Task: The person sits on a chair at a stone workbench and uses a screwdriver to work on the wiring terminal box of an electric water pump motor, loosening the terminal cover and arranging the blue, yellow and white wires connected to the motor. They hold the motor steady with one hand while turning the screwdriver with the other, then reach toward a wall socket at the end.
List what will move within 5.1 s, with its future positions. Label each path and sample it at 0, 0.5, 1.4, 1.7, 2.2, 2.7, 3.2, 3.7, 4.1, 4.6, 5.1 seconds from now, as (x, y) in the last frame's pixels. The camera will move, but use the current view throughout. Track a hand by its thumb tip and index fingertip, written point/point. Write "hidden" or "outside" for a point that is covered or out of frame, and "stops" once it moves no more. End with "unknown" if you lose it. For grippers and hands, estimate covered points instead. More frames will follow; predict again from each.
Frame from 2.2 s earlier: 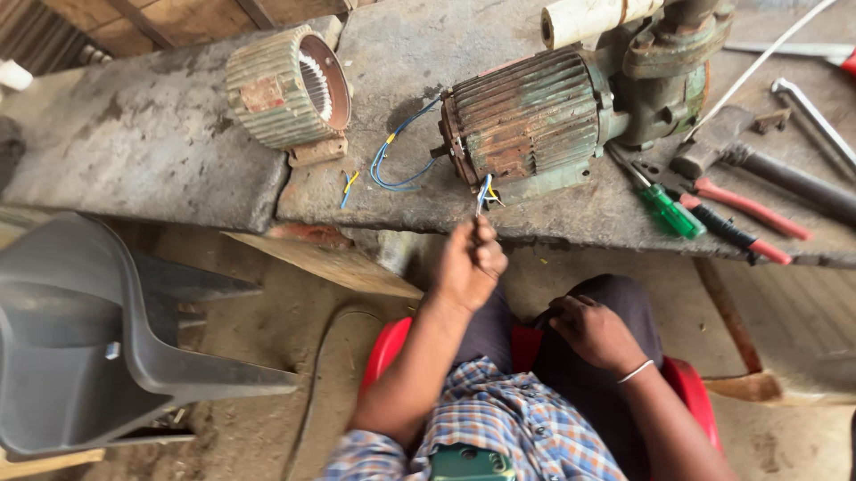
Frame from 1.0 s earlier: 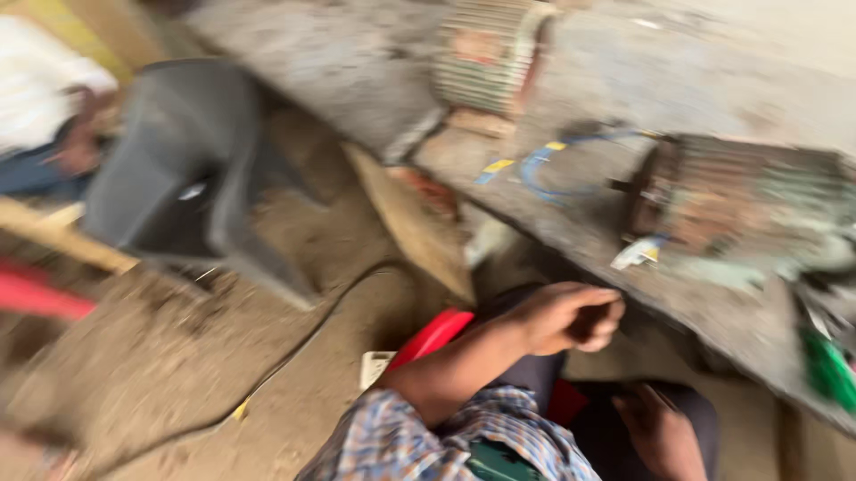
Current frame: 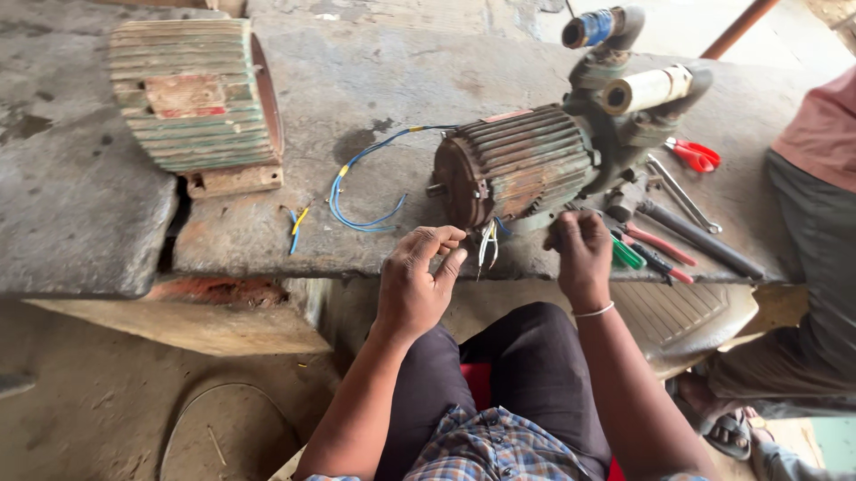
bunch of white, yellow and blue motor lead wires: (488, 242) (492, 242) (503, 233) (501, 229) (501, 231) (500, 232) (503, 233) (505, 234) (490, 243) (502, 238) (501, 238)
left hand: (462, 251)/(459, 232) (501, 251)/(502, 222) (497, 245)/(512, 234) (496, 242)/(513, 235) (495, 244)/(512, 236) (492, 244)/(510, 238) (495, 243)/(511, 237) (494, 243)/(513, 234) (475, 251)/(491, 231) (505, 260)/(508, 256) (495, 254)/(508, 257)
right hand: (565, 213)/(562, 219) (522, 265)/(530, 234) (526, 251)/(521, 257) (531, 267)/(540, 257) (531, 265)/(539, 259) (569, 256)/(557, 275) (526, 260)/(534, 250) (537, 258)/(543, 255) (560, 289)/(552, 315) (515, 290)/(529, 269) (514, 296)/(523, 300)

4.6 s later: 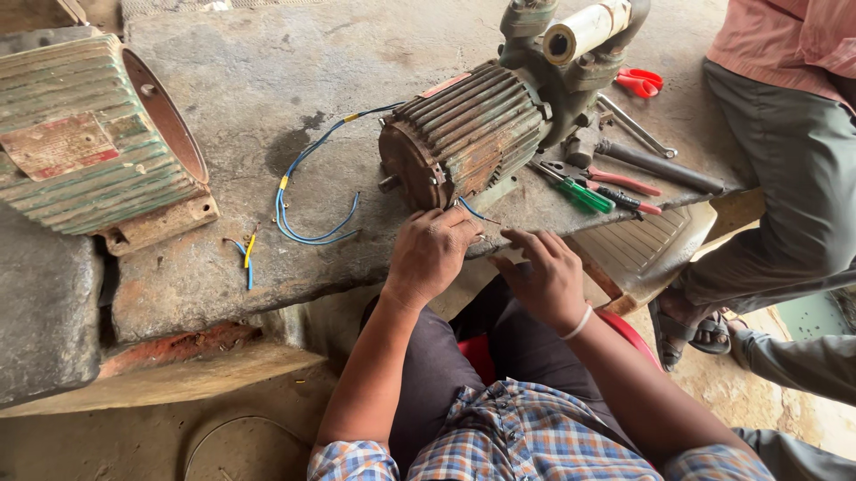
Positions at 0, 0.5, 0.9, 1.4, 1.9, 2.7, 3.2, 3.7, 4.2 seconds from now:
bunch of white, yellow and blue motor lead wires: (469, 212) (468, 212) (474, 224) (469, 215) (474, 223) (447, 216) (428, 219) stops
left hand: (477, 234)/(479, 229) (465, 230)/(480, 230) (469, 232)/(477, 229) (475, 235)/(480, 231) (471, 235)/(481, 229) (461, 259)/(474, 246) (483, 266)/(506, 255) (510, 247)/(521, 236) (395, 274)/(389, 265)
right hand: (494, 261)/(503, 236) (494, 266)/(504, 268) (501, 242)/(494, 250) (504, 254)/(511, 253) (496, 255)/(498, 253) (496, 301)/(495, 296) (480, 312)/(473, 298) (484, 314)/(472, 295) (487, 306)/(477, 291)

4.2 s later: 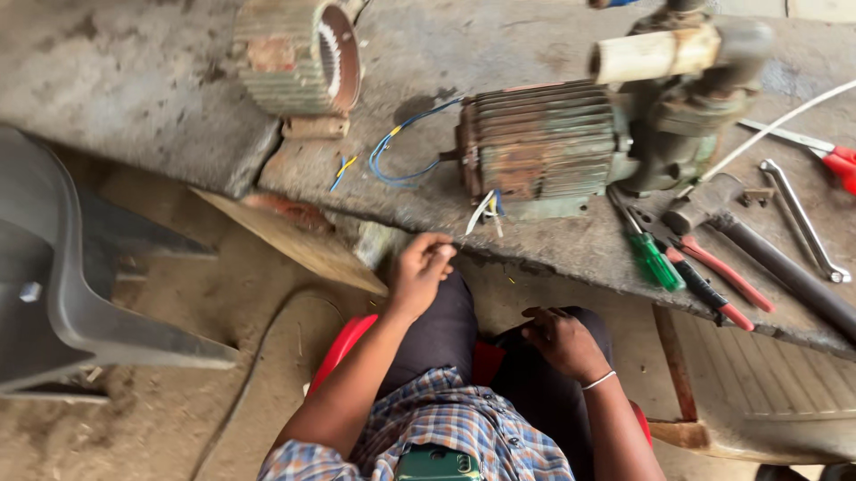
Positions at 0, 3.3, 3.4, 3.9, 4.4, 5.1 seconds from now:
short blue and yellow wire offcut: (342, 171) (329, 146) (320, 142) (311, 132) stops
left hand: (445, 248)/(448, 240) (332, 143)/(331, 141) (321, 131)/(319, 128) (352, 164)/(356, 151) (353, 162)/(355, 153) (356, 163)/(354, 158)
right hand: (526, 332)/(527, 315) (511, 321)/(508, 296) (516, 328)/(514, 304) (517, 343)/(520, 325) (509, 346)/(512, 328) (506, 347)/(509, 328)

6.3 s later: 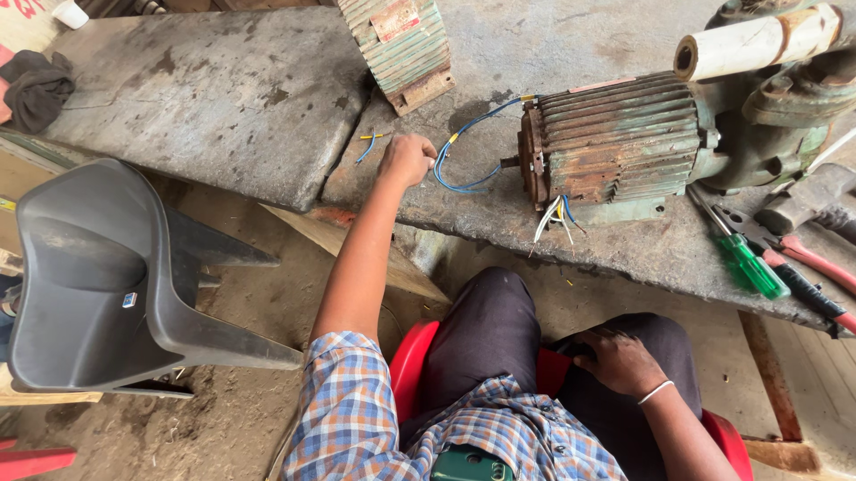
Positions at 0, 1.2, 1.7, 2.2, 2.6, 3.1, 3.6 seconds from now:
left hand: (433, 162)/(433, 156) (447, 153)/(450, 152) (450, 133)/(452, 131) (460, 130)/(461, 132) (440, 136)/(433, 130) (302, 145)/(302, 146) unknown
right hand: (577, 361)/(575, 337) (574, 360)/(574, 340) (578, 360)/(575, 336) (580, 360)/(581, 339) (587, 359)/(588, 338) (601, 345)/(602, 330) (458, 450)/(435, 429)

